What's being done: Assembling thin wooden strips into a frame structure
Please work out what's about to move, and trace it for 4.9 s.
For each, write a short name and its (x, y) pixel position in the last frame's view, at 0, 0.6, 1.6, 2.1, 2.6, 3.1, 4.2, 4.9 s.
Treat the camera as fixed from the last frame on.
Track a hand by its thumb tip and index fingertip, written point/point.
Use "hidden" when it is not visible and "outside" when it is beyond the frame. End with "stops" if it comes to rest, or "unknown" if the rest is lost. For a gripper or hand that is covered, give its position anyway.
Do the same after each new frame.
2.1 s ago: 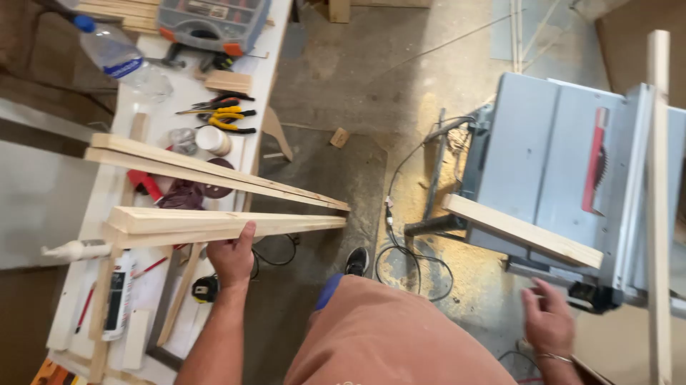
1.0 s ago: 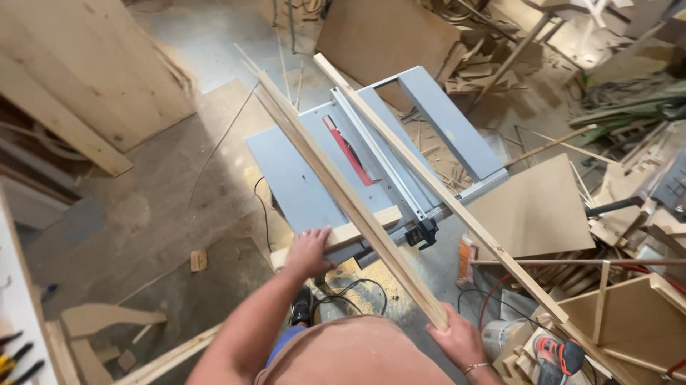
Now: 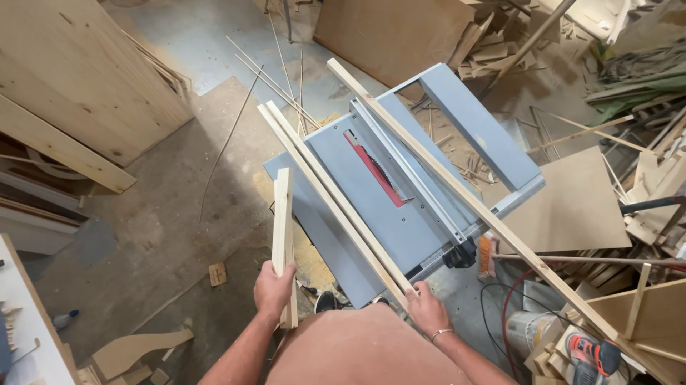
long thin wooden strip: (334, 210) (363, 245) stops
long thin wooden strip: (343, 203) (387, 206) (404, 219) stops
bundle of short wooden strips: (283, 248) (319, 181) (329, 165) (326, 165) (326, 165) (326, 165) (339, 165) (328, 164)
long thin wooden strip: (472, 201) (472, 201) (472, 201) (470, 201) (445, 212) (522, 173) (537, 264) (540, 279)
left hand: (292, 264)/(283, 274) (312, 204)/(301, 195) (320, 190)/(305, 176) (314, 227)/(307, 209) (316, 200)/(323, 148) (419, 245)/(402, 237) (330, 194)/(309, 163) (311, 192)/(293, 184)
right hand: (408, 290)/(414, 290) (438, 267)/(440, 272) (474, 272)/(478, 274) (500, 241)/(513, 242) (565, 254)/(583, 250) (447, 288)/(481, 256) outside (426, 372)/(448, 377)

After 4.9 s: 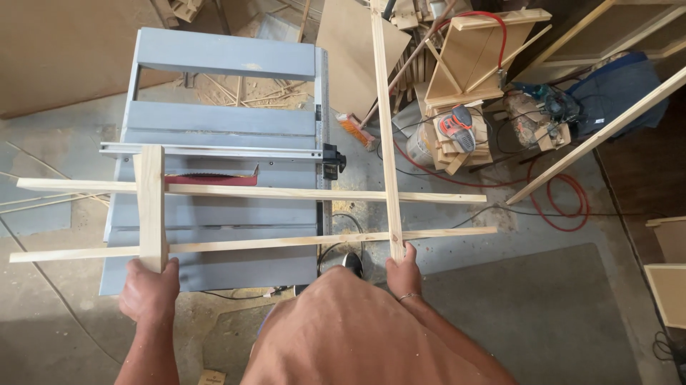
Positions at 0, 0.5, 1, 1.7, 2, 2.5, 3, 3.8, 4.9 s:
bundle of short wooden strips: (152, 227) (151, 236) (150, 237) (147, 236) (147, 241) (131, 243) (134, 237) (128, 239) (137, 249)
long thin wooden strip: (385, 123) (378, 110) (373, 113) (374, 125) (376, 123) (388, 122) (386, 114) (386, 112) (387, 120)
left hand: (172, 260)/(148, 274) (170, 267)/(150, 277) (168, 270)/(149, 279) (165, 286)/(146, 288) (164, 286)/(148, 291) (150, 276)/(129, 293) (153, 269)/(137, 288) (150, 274)/(133, 283) (153, 253)/(133, 260)
right hand: (390, 259)/(404, 244) (389, 261)/(397, 254) (385, 266)/(392, 263) (383, 263)/(385, 259) (380, 265)/(382, 264) (388, 267)/(390, 268) stops

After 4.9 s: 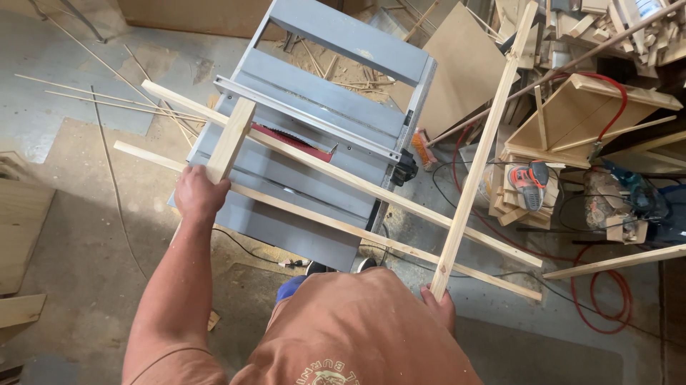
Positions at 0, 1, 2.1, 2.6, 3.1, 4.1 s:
long thin wooden strip: (322, 219) (292, 207) (291, 218) (297, 220) stops
long thin wooden strip: (486, 144) (477, 149) (479, 148) (486, 142) (499, 67) (447, 239)
left hand: (225, 182)/(206, 182) (328, 234)/(328, 222) (323, 243)/(322, 232) (367, 243)/(366, 213) (425, 183)/(414, 186) (308, 273)/(281, 258)
right hand: (424, 288)/(425, 289) (418, 290)/(423, 289) (415, 292)/(419, 294) (416, 283)/(423, 283) (395, 239)/(410, 216) (451, 249)/(490, 232)

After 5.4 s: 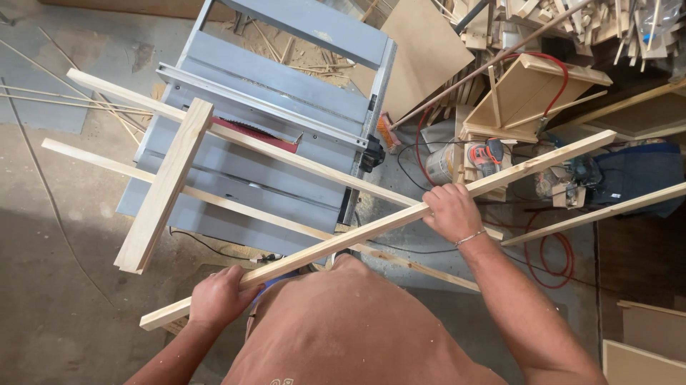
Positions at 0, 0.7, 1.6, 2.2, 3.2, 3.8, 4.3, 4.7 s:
long thin wooden strip: (388, 222) (377, 228) (389, 242) (388, 241) (389, 241) (389, 243) (389, 249) (384, 246)
left hand: (260, 288)/(235, 288) (292, 295)/(280, 300) (351, 318)/(342, 343) (362, 316)/(343, 316) (372, 317)/(359, 319) (372, 318)/(359, 321) (368, 299)/(365, 315) (355, 298)/(344, 295)
right hand: (429, 215)/(433, 208) (425, 202)/(422, 202) (426, 188)/(422, 180) (429, 169)/(424, 169) (417, 170)/(413, 168) (419, 171)/(414, 168) (416, 201)/(414, 192) (412, 220)/(411, 211)

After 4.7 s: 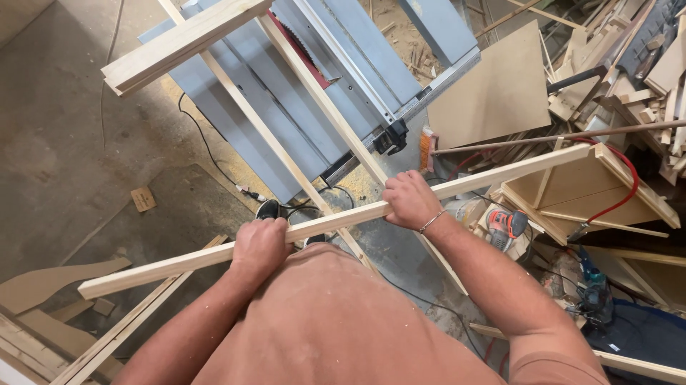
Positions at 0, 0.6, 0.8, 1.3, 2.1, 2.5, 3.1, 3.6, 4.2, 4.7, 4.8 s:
long thin wooden strip: (266, 135) (266, 135) (266, 135) (266, 135) (248, 112) (240, 104) (241, 105) (239, 104) (221, 88) stops
bundle of short wooden strips: (188, 40) (188, 40) (188, 40) (188, 40) (188, 40) (188, 40) (188, 40) (188, 40) (188, 40) (170, 39) (187, 39)
long thin wooden strip: (345, 218) (333, 204) (321, 197) (292, 171) (274, 146) (265, 147) (243, 145) (248, 143) (269, 157) (329, 98) (337, 60)
left hand: (287, 247)/(279, 237) (257, 236)/(249, 230) (237, 231)/(228, 224) (225, 209)/(214, 203) (216, 174)/(208, 169) (217, 171)/(210, 166) (214, 162)/(205, 158) (231, 160)/(226, 145) (253, 174)/(246, 160) (192, 56)/(165, 22) (198, 57)/(171, 26)
right hand: (387, 212)/(392, 203) (385, 195)/(390, 186) (389, 186)/(390, 176) (375, 155)/(379, 128) (319, 216)/(324, 211) (317, 212)/(320, 208) (323, 217)/(327, 206) (326, 219)/(332, 205) (305, 172)/(304, 136) (377, 179)/(398, 173) (379, 193)/(403, 204)

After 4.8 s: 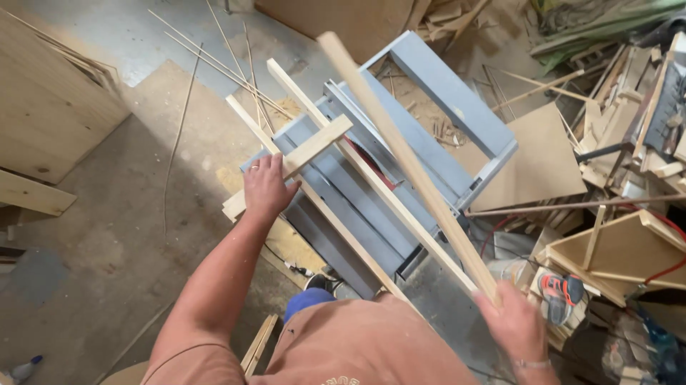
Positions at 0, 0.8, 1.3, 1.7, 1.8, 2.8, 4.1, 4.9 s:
bundle of short wooden strips: (287, 167) (277, 148) stops
long thin wooden strip: (418, 176) (425, 228) (407, 232) (403, 232) (394, 237) (423, 254) (295, 284) (253, 326)
left hand: (300, 182)/(279, 161) (286, 155)/(273, 146) (291, 153)/(271, 131) (310, 163)/(298, 128) (334, 184)/(337, 142) (362, 285)/(353, 269) (310, 293)/(297, 290) (265, 334)/(235, 345)
right hand: (476, 296)/(500, 305) (452, 337)/(463, 336) (449, 339)/(456, 341) (449, 344)/(459, 353) (454, 348)/(467, 356) (412, 266)/(418, 251) (410, 204)/(405, 186) (405, 186)/(404, 185)

